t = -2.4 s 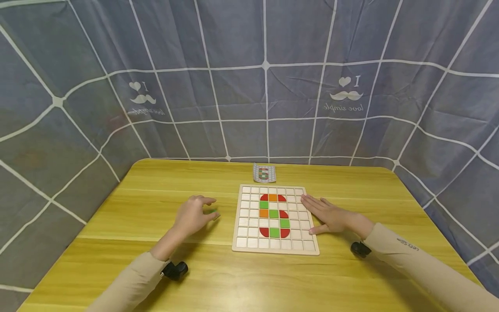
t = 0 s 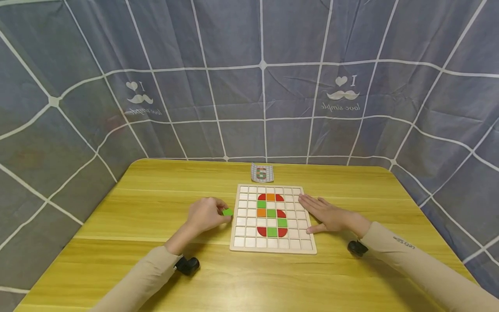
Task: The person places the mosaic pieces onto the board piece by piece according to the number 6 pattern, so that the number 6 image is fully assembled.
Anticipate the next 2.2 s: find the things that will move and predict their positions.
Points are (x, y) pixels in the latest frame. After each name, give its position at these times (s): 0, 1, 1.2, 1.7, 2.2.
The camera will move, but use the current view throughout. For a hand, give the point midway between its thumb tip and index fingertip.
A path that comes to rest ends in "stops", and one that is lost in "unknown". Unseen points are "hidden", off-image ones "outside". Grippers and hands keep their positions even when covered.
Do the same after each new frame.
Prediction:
green square mosaic tile: (228, 212) (257, 217) (259, 217) (262, 221) (263, 221)
left hand: (227, 215) (257, 219) stops

